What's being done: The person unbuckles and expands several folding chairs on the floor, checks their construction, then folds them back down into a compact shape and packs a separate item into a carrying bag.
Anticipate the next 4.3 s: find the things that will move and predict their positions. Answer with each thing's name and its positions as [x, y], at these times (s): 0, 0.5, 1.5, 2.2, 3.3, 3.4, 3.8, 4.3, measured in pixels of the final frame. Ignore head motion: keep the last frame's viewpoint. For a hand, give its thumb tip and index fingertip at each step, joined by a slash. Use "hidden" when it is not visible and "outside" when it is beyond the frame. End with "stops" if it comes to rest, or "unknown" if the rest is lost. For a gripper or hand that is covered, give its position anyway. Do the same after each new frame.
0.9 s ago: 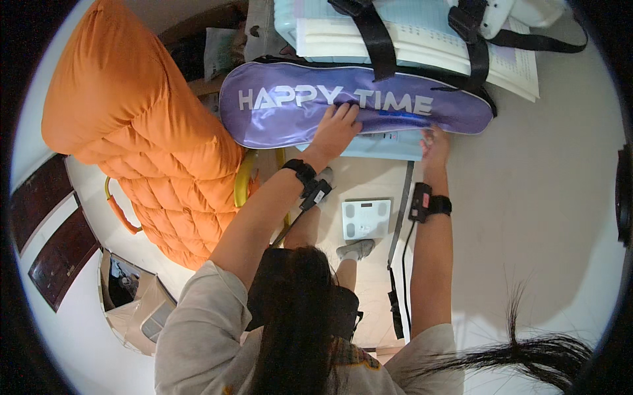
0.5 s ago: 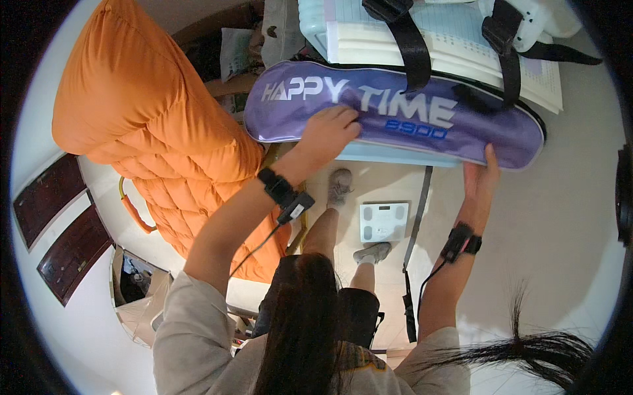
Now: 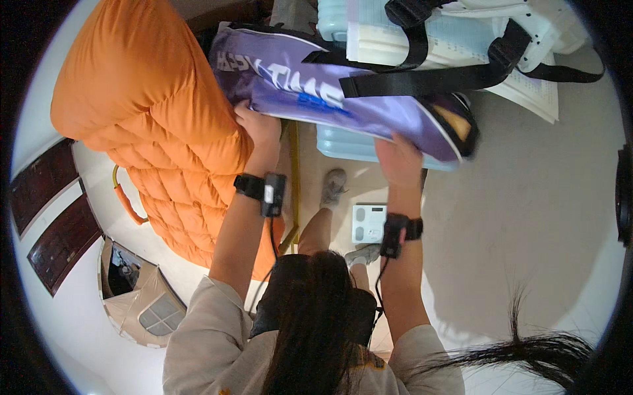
purple racket bag: [328, 91] [294, 83] [236, 48] [251, 26] hidden hidden [305, 69] [305, 69]
left hand: [269, 105]/[253, 98] [296, 95]/[298, 90] [251, 56]/[239, 51] [265, 56]/[269, 55] [336, 292]/[336, 297] [330, 327]/[331, 331] [278, 394]/outside [245, 391]/[248, 393]
right hand: [398, 133]/[406, 103] [387, 108]/[379, 105] [281, 40]/[282, 41] [293, 22]/[297, 26] [416, 298]/[415, 306] [408, 335]/[407, 341] outside [251, 393]/outside

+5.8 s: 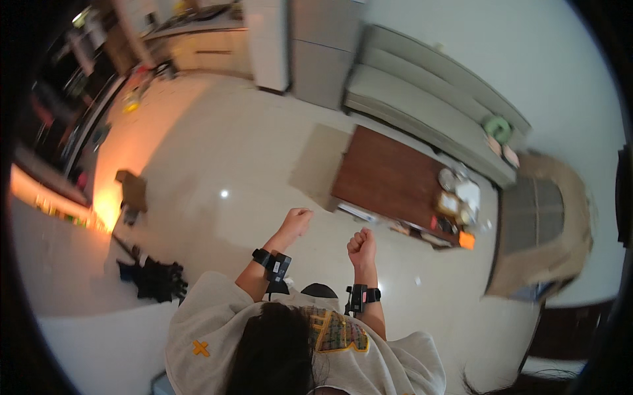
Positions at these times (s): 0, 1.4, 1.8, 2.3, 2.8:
left hand: [312, 214]/[307, 222] [116, 108]/[115, 110] [99, 96]/[98, 98] [93, 91]/[92, 92] [84, 91]/[83, 92]
right hand: [364, 228]/[366, 241] [134, 88]/[136, 87] [114, 82]/[115, 81] [104, 76]/[105, 75] [93, 80]/[94, 79]

